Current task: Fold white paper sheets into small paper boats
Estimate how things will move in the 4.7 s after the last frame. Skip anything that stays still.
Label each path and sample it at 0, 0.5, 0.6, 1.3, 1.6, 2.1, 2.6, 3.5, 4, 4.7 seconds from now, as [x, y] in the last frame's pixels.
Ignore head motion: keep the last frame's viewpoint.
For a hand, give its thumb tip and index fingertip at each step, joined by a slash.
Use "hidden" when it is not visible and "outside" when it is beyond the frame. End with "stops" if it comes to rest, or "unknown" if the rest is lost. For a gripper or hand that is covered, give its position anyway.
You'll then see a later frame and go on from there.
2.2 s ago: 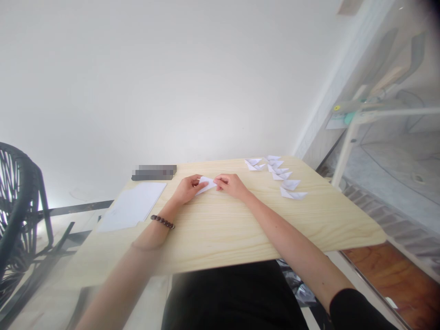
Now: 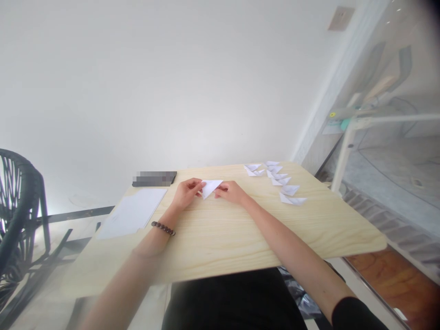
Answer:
folded white paper: [210, 187] [212, 187] [214, 188] [210, 194] [210, 197] [210, 196] [208, 196] [208, 196] [208, 196] [209, 190]
left hand: [205, 185]/[205, 185] [206, 185]/[207, 184] [206, 186]/[208, 186] [208, 185]/[212, 192] [208, 186]/[211, 191] [209, 185]/[211, 193] [207, 186]/[208, 192] [207, 188]/[209, 194] [208, 187]/[210, 191] [210, 190]/[213, 191]
right hand: [216, 192]/[213, 194] [216, 191]/[217, 197] [217, 192]/[218, 197] [211, 191]/[216, 194] [213, 192]/[217, 194] [211, 193]/[215, 195] [214, 192]/[216, 195] [213, 189]/[222, 197] stops

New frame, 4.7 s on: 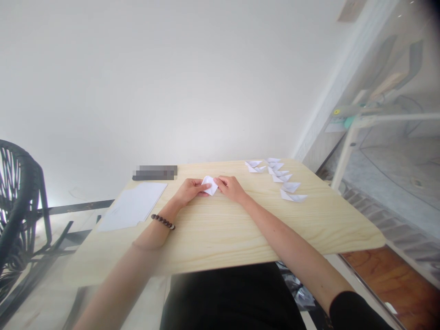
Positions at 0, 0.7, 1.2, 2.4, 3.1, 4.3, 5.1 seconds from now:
left hand: [211, 185]/[213, 186] [212, 190]/[212, 188] [208, 179]/[213, 186] [209, 181]/[211, 186] [211, 188]/[211, 187] [210, 188]/[211, 188] [210, 193]/[208, 196]

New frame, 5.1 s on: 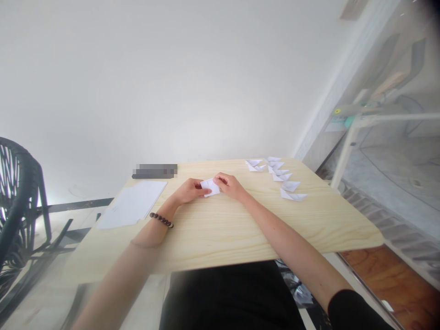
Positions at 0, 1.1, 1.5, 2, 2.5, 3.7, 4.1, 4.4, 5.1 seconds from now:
folded white paper: [210, 187] [207, 179] [207, 178] [207, 178] [208, 182] [207, 188] [208, 188] [209, 182] [210, 181]
left hand: [210, 192]/[208, 194] [209, 185]/[207, 181] [208, 181]/[207, 182] [207, 180]/[207, 182] [208, 186]/[208, 186] [207, 180]/[208, 185] [207, 179]/[208, 183] [209, 184]/[210, 185] [208, 184]/[209, 177]

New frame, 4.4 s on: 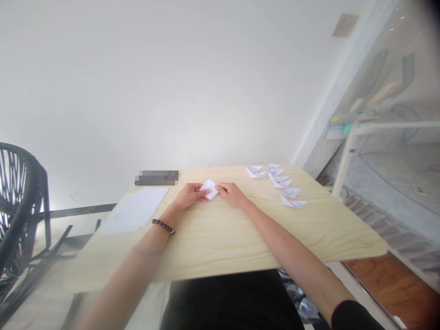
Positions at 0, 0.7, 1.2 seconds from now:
right hand: [216, 187]/[220, 196] [218, 185]/[219, 194] [221, 188]/[216, 181]

